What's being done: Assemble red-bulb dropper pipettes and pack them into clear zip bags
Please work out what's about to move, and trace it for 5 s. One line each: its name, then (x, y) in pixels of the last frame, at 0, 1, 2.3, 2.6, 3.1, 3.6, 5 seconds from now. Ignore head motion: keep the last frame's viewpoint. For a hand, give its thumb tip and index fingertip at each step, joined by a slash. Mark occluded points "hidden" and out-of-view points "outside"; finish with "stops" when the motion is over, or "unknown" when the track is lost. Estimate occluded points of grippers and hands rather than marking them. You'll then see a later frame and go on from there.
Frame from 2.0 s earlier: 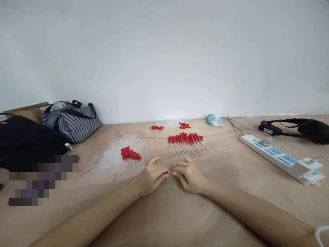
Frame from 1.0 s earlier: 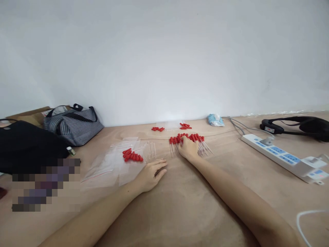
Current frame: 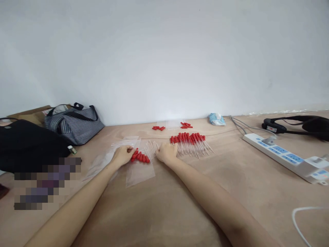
red rubber bulb: (130, 150) (168, 169) (167, 172) (166, 173) (167, 168) (179, 139) hidden
clear pipette tube: hidden (177, 165) (175, 171) (175, 172) (177, 167) (181, 148) hidden
left hand: (135, 149)/(134, 152) (168, 169)/(171, 169) (171, 172)/(171, 175) (172, 174)/(172, 177) (168, 170)/(170, 159) (168, 171)/(173, 166) (139, 150)/(139, 151)
right hand: (159, 149)/(162, 151) (181, 165)/(184, 167) (179, 171)/(181, 174) (177, 172)/(178, 177) (181, 167)/(180, 169) (179, 143)/(179, 141) (167, 146)/(169, 147)

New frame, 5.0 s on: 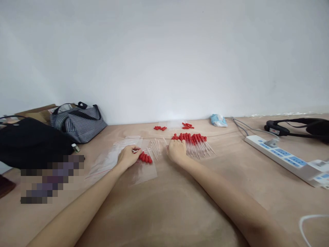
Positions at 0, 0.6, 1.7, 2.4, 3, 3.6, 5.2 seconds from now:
red rubber bulb: (136, 150) (167, 165) (169, 166) (167, 168) (169, 173) (186, 144) hidden
clear pipette tube: hidden (180, 161) (178, 165) (177, 167) (177, 173) (190, 149) hidden
left hand: (141, 149)/(141, 150) (163, 168)/(166, 167) (170, 167)/(172, 169) (170, 168)/(172, 172) (172, 174)/(174, 178) (167, 170)/(169, 157) (138, 149)/(136, 151)
right hand: (168, 146)/(171, 147) (189, 164)/(183, 162) (186, 166)/(183, 166) (184, 168)/(181, 171) (181, 171)/(178, 175) (188, 150)/(185, 149) (159, 147)/(161, 146)

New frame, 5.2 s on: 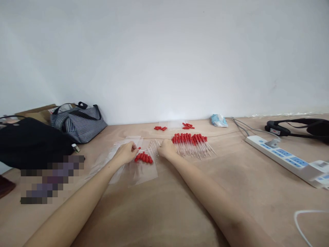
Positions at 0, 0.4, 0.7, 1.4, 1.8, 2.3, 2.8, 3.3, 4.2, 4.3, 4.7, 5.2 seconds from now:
red rubber bulb: (138, 148) (168, 164) (169, 166) (168, 168) (170, 172) (171, 172) (200, 139) (193, 138) hidden hidden hidden hidden
clear pipette tube: hidden (181, 158) (180, 165) (177, 167) (177, 170) (176, 170) (203, 148) (196, 147) hidden hidden hidden hidden
red rubber bulb: hidden hidden hidden hidden hidden hidden hidden hidden (139, 153) (140, 151) (141, 152) (168, 169)
clear pipette tube: hidden hidden hidden hidden hidden hidden hidden hidden hidden hidden (184, 155) (183, 164)
left hand: (138, 149)/(137, 151) (168, 165)/(172, 166) (171, 168)/(173, 167) (172, 169)/(172, 171) (173, 172)/(173, 175) (173, 172)/(173, 175) (168, 171)/(172, 165) (168, 171)/(173, 166) (137, 159)/(144, 154) (137, 158)/(144, 152) (142, 154)/(147, 149) (171, 171)/(175, 165)
right hand: (160, 147)/(161, 147) (186, 162)/(182, 163) (185, 167)/(181, 168) (183, 169)/(179, 170) (183, 171)/(180, 174) (179, 173)/(178, 175) (199, 142)/(198, 141) (192, 140)/(192, 139) (160, 150)/(159, 147) unknown

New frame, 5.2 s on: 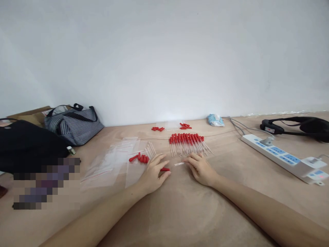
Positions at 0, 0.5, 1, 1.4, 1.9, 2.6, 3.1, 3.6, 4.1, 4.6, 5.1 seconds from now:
red rubber bulb: (165, 169) (169, 168) (167, 168) (167, 175) (168, 172) (189, 137) hidden hidden hidden hidden hidden
clear pipette tube: (180, 164) (178, 166) (175, 168) (176, 173) (175, 172) (192, 146) hidden hidden hidden hidden hidden
red rubber bulb: (133, 158) (133, 158) (133, 158) (133, 158) (133, 158) (133, 158) (133, 158) (135, 156) (160, 158) (168, 168) (167, 168)
clear pipette tube: hidden hidden hidden hidden hidden hidden hidden hidden (170, 152) (177, 167) (175, 168)
left hand: (168, 172)/(172, 166) (170, 169)/(172, 171) (170, 170)/(171, 173) (171, 174)/(172, 177) (170, 173)/(172, 173) (170, 176)/(175, 171) (157, 159)/(158, 161) (132, 160)/(135, 157) (161, 160)/(164, 159) (169, 170)/(172, 169) (168, 169)/(171, 170)
right hand: (188, 164)/(183, 164) (184, 167)/(180, 167) (183, 169)/(176, 169) (182, 172)/(178, 175) (179, 174)/(176, 176) (188, 141)/(187, 139) (168, 147)/(167, 147) (153, 152)/(153, 149) (175, 156)/(173, 158) (184, 169)/(180, 169) (182, 170)/(179, 171)

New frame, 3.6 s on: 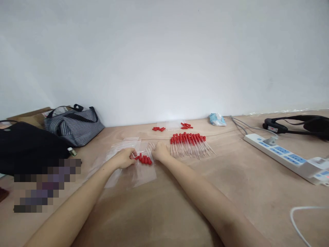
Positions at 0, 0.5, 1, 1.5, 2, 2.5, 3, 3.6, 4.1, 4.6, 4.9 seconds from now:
red rubber bulb: (136, 157) (163, 159) (171, 169) (169, 169) (169, 175) (173, 160) (205, 140) hidden hidden hidden hidden
clear pipette tube: hidden (172, 153) (179, 168) (177, 169) (177, 173) (183, 161) (209, 147) hidden hidden hidden hidden
red rubber bulb: hidden hidden hidden hidden hidden hidden hidden (141, 158) (139, 156) (168, 167) (169, 168)
clear pipette tube: hidden hidden hidden hidden hidden hidden hidden hidden hidden (184, 162) (178, 165)
left hand: (134, 161)/(136, 158) (163, 161)/(166, 160) (171, 171)/(174, 170) (170, 170)/(174, 171) (173, 175)/(173, 178) (167, 167)/(167, 158) (149, 159)/(148, 154) (144, 155)/(144, 153) (141, 154)/(140, 151) (168, 167)/(171, 169) (171, 169)/(172, 170)
right hand: (155, 153)/(154, 150) (177, 157)/(175, 158) (186, 170)/(183, 170) (185, 171)/(181, 172) (182, 174)/(181, 177) (186, 162)/(184, 163) (204, 143)/(205, 142) (164, 151)/(161, 150) (159, 146)/(159, 145) (192, 164)/(185, 163) (186, 166)/(179, 165)

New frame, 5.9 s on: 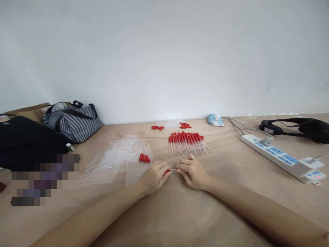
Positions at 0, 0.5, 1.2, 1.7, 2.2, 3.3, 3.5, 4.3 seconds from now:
clear zip bag: (137, 168) (137, 168) (137, 168) (146, 167) (144, 167) (143, 164) stops
red rubber bulb: (167, 172) (166, 167) (183, 138) hidden hidden hidden hidden hidden
red rubber bulb: hidden hidden hidden (149, 156) (146, 156) (164, 167) (163, 167) (165, 172)
left hand: (170, 172)/(169, 175) (168, 168)/(168, 168) (146, 156)/(144, 154) (149, 157)/(150, 155) (143, 158)/(145, 153) (166, 170)/(170, 167) (167, 168)/(169, 168) (168, 172)/(168, 175)
right hand: (178, 170)/(177, 174) (177, 171)/(173, 171) (183, 140)/(183, 140) (160, 146)/(163, 148) (159, 148)/(163, 147) (180, 167)/(177, 167) (178, 170)/(176, 169) (177, 171)/(173, 173)

